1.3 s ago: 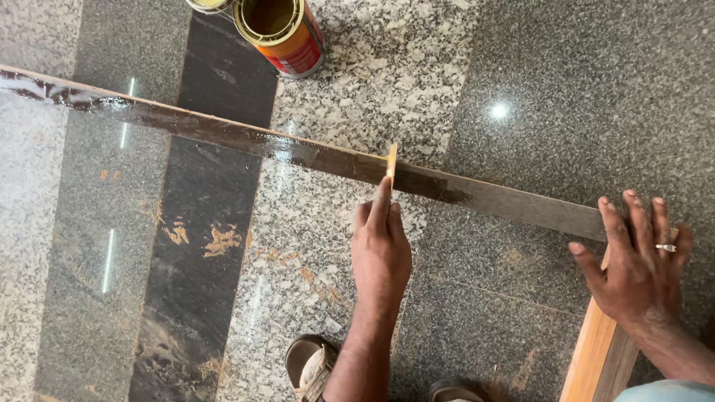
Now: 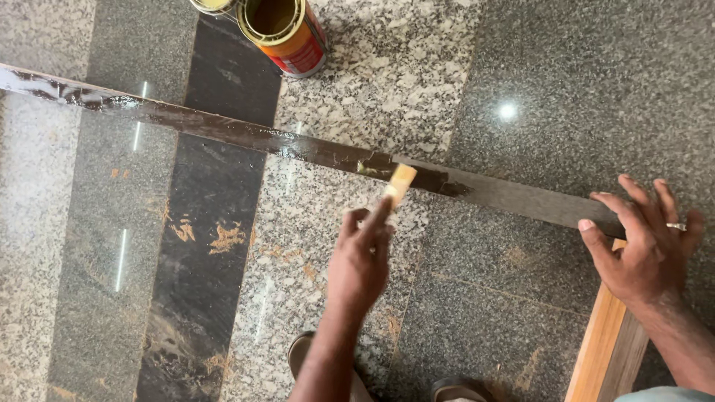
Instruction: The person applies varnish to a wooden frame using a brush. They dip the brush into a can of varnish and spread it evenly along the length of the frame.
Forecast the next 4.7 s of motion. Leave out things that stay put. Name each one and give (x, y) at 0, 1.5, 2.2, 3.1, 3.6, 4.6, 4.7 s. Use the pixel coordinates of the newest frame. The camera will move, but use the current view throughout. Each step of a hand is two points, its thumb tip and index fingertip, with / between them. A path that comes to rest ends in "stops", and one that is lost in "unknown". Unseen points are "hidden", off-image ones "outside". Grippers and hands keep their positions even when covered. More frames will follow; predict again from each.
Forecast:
small flat laminate spreader: (395, 192) (431, 177) (444, 188) (502, 218) (573, 228) (496, 209) (511, 217)
long dark laminate strip: (313, 152) (326, 153) (335, 153) (353, 160) (360, 161) (401, 169) (401, 169)
left hand: (375, 218)/(376, 195) (436, 211)/(424, 183) (432, 223)/(433, 193) (489, 251)/(486, 223) (558, 264)/(553, 234) (509, 245)/(491, 215) (521, 246)/(506, 215)
right hand: (585, 228)/(604, 201) (584, 228)/(603, 206) (584, 226)/(603, 200) (614, 222)/(608, 198) (646, 223)/(633, 189) (605, 272)/(647, 214) (623, 257)/(680, 216)

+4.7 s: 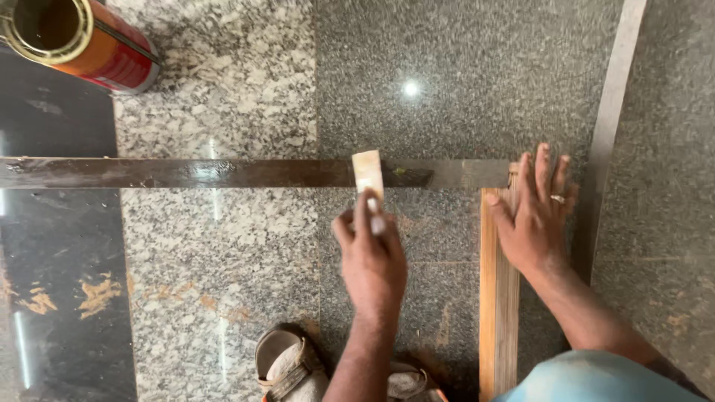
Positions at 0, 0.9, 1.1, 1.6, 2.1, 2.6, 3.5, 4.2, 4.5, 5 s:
small flat laminate spreader: (371, 190) (409, 188) (385, 165) (392, 221) (327, 156) (461, 163) (477, 191) (348, 188) (475, 181) (500, 194)
long dark laminate strip: (251, 173) (251, 173) (251, 173) (251, 173) (251, 173) (251, 173) (267, 168) (270, 172) (275, 173) (287, 173)
left hand: (386, 215)/(367, 189) (400, 229)/(401, 190) (385, 193)/(376, 165) (384, 204)/(398, 202) (332, 193)/(321, 174) (454, 203)/(445, 175) (475, 225)/(463, 195) (370, 219)/(354, 194) (476, 228)/(461, 194) (510, 238)/(496, 199)
right hand: (473, 200)/(508, 152) (490, 200)/(500, 170) (485, 202)/(500, 167) (481, 198)/(499, 161) (482, 198)/(498, 160) (496, 199)/(501, 158) (537, 165)/(508, 149) (568, 148)/(509, 160) (612, 153)/(503, 168) (609, 161)/(505, 173)

